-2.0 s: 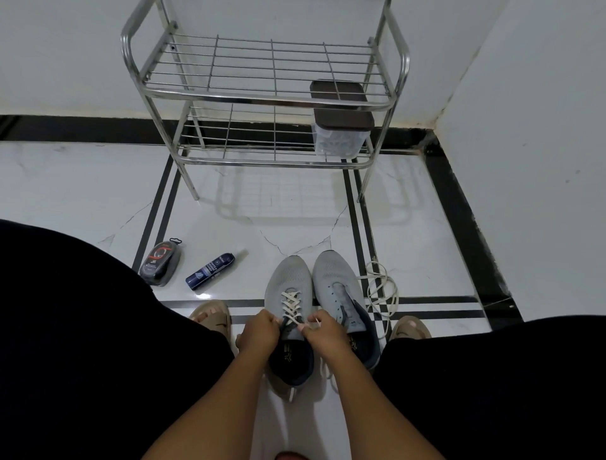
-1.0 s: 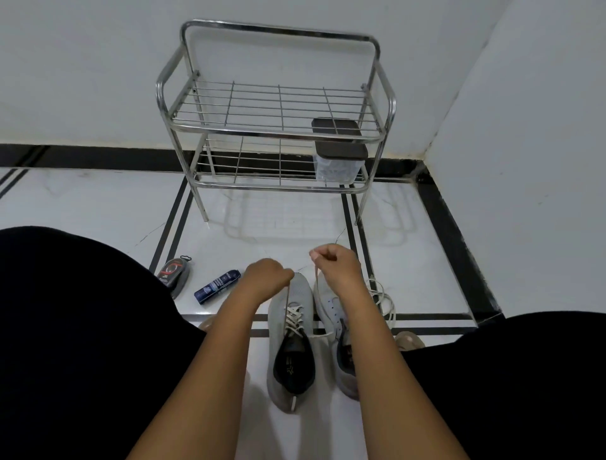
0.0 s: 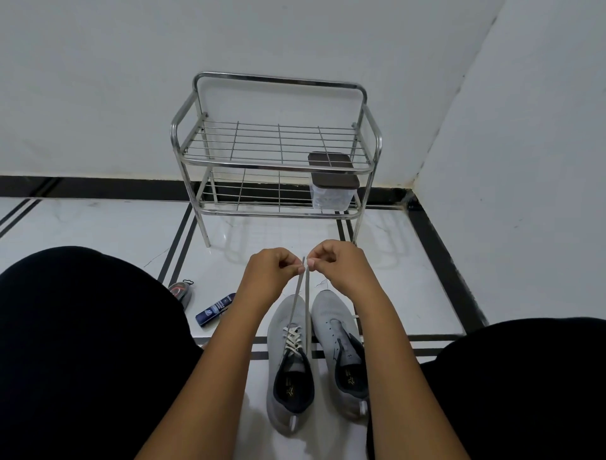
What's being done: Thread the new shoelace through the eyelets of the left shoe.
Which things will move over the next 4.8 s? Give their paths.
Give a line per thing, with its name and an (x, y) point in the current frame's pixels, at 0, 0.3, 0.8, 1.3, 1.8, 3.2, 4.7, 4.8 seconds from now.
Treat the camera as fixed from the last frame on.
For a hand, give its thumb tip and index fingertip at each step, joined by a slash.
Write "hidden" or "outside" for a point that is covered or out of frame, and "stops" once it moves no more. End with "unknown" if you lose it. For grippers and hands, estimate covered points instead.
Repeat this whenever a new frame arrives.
right hand: (309, 261)/(307, 261) (309, 261)/(309, 260) (313, 259)/(308, 257) (305, 359)/(305, 356) (313, 353)/(305, 357) (307, 255)/(302, 255) (306, 288)/(303, 281) (299, 289)/(296, 286)

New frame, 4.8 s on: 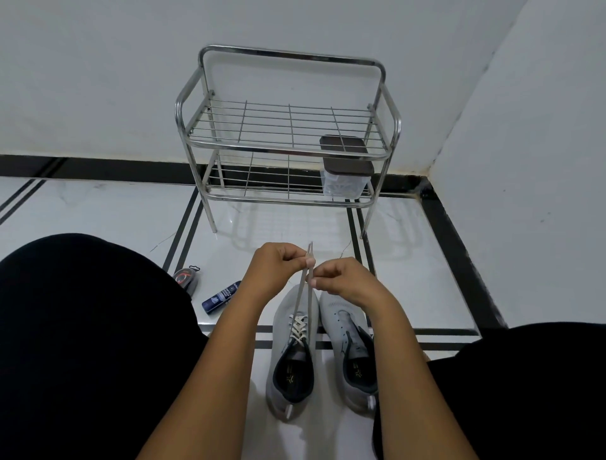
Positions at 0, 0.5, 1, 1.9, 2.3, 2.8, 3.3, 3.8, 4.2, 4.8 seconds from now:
white shoelace: (301, 312) (300, 314) (300, 314) (299, 331) (299, 328) (297, 327) (297, 331) (298, 324) stops
left hand: (313, 259)/(312, 262) (314, 249)/(313, 249) (268, 272)/(299, 298) (282, 338)/(288, 337) (284, 334)/(288, 344) (265, 321)/(271, 325) (270, 328)/(273, 325) (292, 325)/(298, 313) (293, 325)/(291, 319) (300, 329)/(300, 333)
right hand: (310, 282)/(307, 279) (300, 281)/(294, 286) (313, 299)/(311, 303) (309, 345)/(310, 349) (309, 324)/(316, 336) (328, 318)/(326, 325) (326, 318)/(321, 325) (304, 329)/(299, 316) (304, 324)/(304, 316) (298, 324)/(292, 325)

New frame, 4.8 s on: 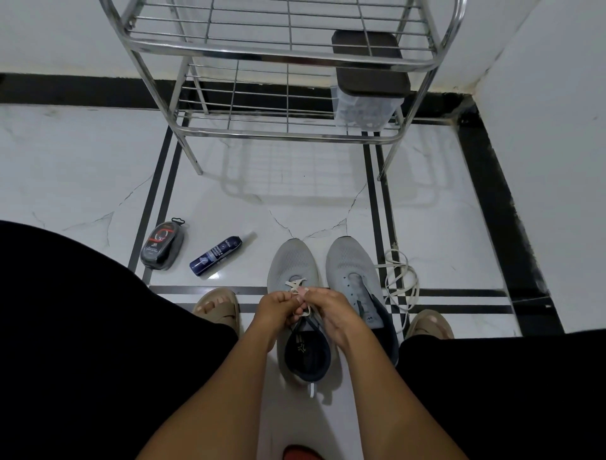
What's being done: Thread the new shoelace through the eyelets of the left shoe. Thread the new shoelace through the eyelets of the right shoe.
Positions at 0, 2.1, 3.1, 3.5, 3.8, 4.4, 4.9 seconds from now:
gray left sneaker: (300, 311) (294, 308) (271, 275) stops
gray right sneaker: (361, 302) (361, 302) (347, 305) (323, 304) (331, 311) (330, 330) (334, 349)
white shoelace: (298, 291) (294, 302) (270, 270) stops
white shoelace: (401, 282) (401, 282) (401, 282) (401, 282) (400, 283) (399, 297) (400, 306)
left hand: (303, 298)/(304, 303) (260, 308)/(256, 303) (306, 284)/(313, 270) (320, 305)/(325, 292) (329, 298)/(327, 295) (326, 294)/(317, 295) (325, 319)/(327, 321)
right hand: (300, 295)/(294, 293) (320, 312)/(323, 316) (368, 324)/(366, 313) (396, 313)/(384, 313) (385, 266)/(379, 256) (342, 279)/(338, 274) (340, 319)/(335, 320)

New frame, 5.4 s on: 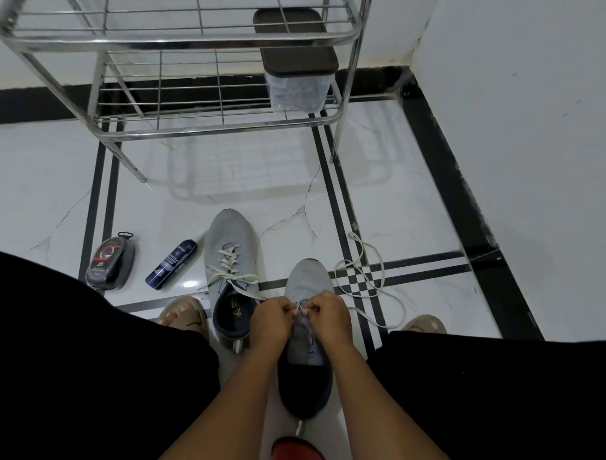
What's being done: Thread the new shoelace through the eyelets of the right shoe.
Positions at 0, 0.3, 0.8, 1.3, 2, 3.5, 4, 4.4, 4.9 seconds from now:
gray right sneaker: (306, 338) (306, 337) (304, 337) (303, 338) (308, 331) (307, 326) stops
white shoelace: (365, 283) (364, 282) (362, 283) (361, 284) (352, 290) (330, 287) (313, 289) (308, 288) (317, 284)
left hand: (294, 311)/(297, 310) (295, 308)/(295, 308) (292, 309)/(295, 308) (292, 306)/(294, 305) (264, 277)/(261, 273) (275, 271)/(279, 256) (280, 294)/(278, 296) (279, 294)/(279, 298) (279, 293)/(275, 295)
right hand: (305, 308)/(303, 309) (304, 306)/(303, 308) (300, 309)/(299, 310) (309, 307)/(304, 301) (335, 333)/(332, 333) (330, 302)/(323, 321) (308, 291)/(311, 293) (295, 288)/(305, 298) (322, 272)/(320, 281)

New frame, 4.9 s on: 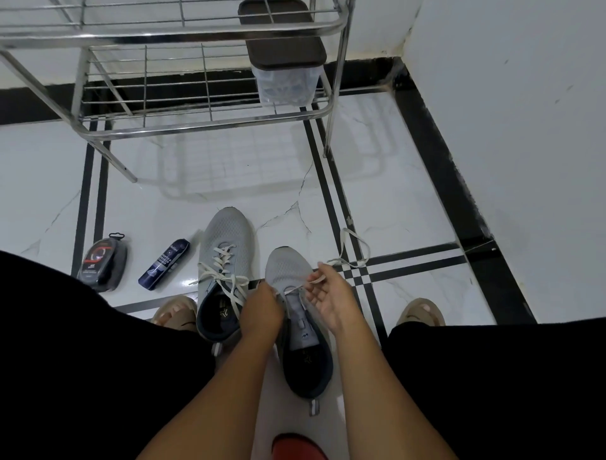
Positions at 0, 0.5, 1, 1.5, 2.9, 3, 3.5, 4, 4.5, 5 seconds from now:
white shoelace: (311, 281) (317, 290) (309, 296) (308, 296) (314, 276) (315, 271) (337, 226) (297, 244) (272, 309) (259, 311)
left hand: (273, 291)/(270, 293) (275, 292)/(274, 295) (263, 289)/(259, 290) (258, 281)/(255, 283) (289, 271)/(297, 266) (304, 266)/(309, 254) (313, 230)/(313, 250) (221, 257)/(225, 268) (301, 239)/(315, 242) (297, 228)/(305, 232)
right hand: (316, 268)/(313, 277) (315, 288)/(328, 297) (316, 306)/(314, 319) (317, 302)/(313, 318) (317, 269)/(315, 266) (317, 260)/(316, 256) (386, 193)/(379, 195) (397, 208)/(398, 209) (310, 222)/(324, 230) (308, 222)/(311, 225)

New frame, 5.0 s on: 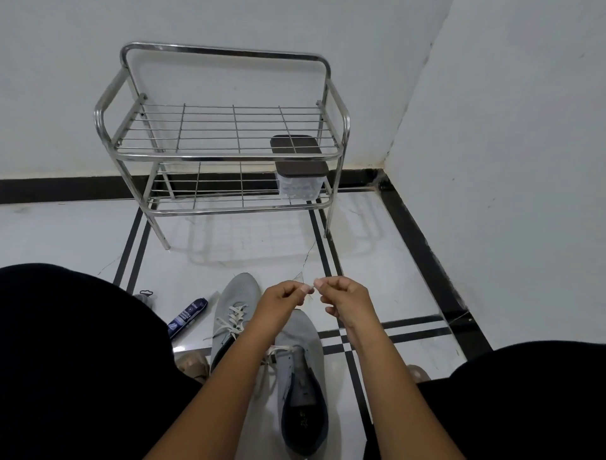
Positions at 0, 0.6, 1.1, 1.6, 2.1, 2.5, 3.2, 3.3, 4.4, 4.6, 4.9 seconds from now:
gray right sneaker: (302, 381) (301, 380) (303, 384) (304, 383) (305, 386) (306, 389) (303, 389) (304, 389) (297, 395) stops
white shoelace: (273, 352) (254, 334) (260, 341) (260, 342) (261, 342) (263, 342) (317, 355) (319, 353) (316, 364) stops
left hand: (306, 285)/(312, 289) (287, 339)/(292, 343) (291, 349)/(296, 354) (297, 349)/(300, 352) (297, 355)/(302, 355) (302, 357)/(306, 358) (298, 366)/(270, 347) (297, 366)/(271, 350) (283, 361)/(290, 346) (285, 361)/(285, 357) (286, 360)/(284, 357)
right hand: (315, 280)/(316, 283) (301, 346)/(307, 361) (310, 355)/(308, 359) (314, 360)/(309, 353) (311, 370)/(307, 360) (312, 363)/(310, 361) (413, 313)/(414, 312) (443, 288)/(439, 288) (317, 364)/(318, 369) (319, 367)/(320, 370) (319, 368)/(324, 367)

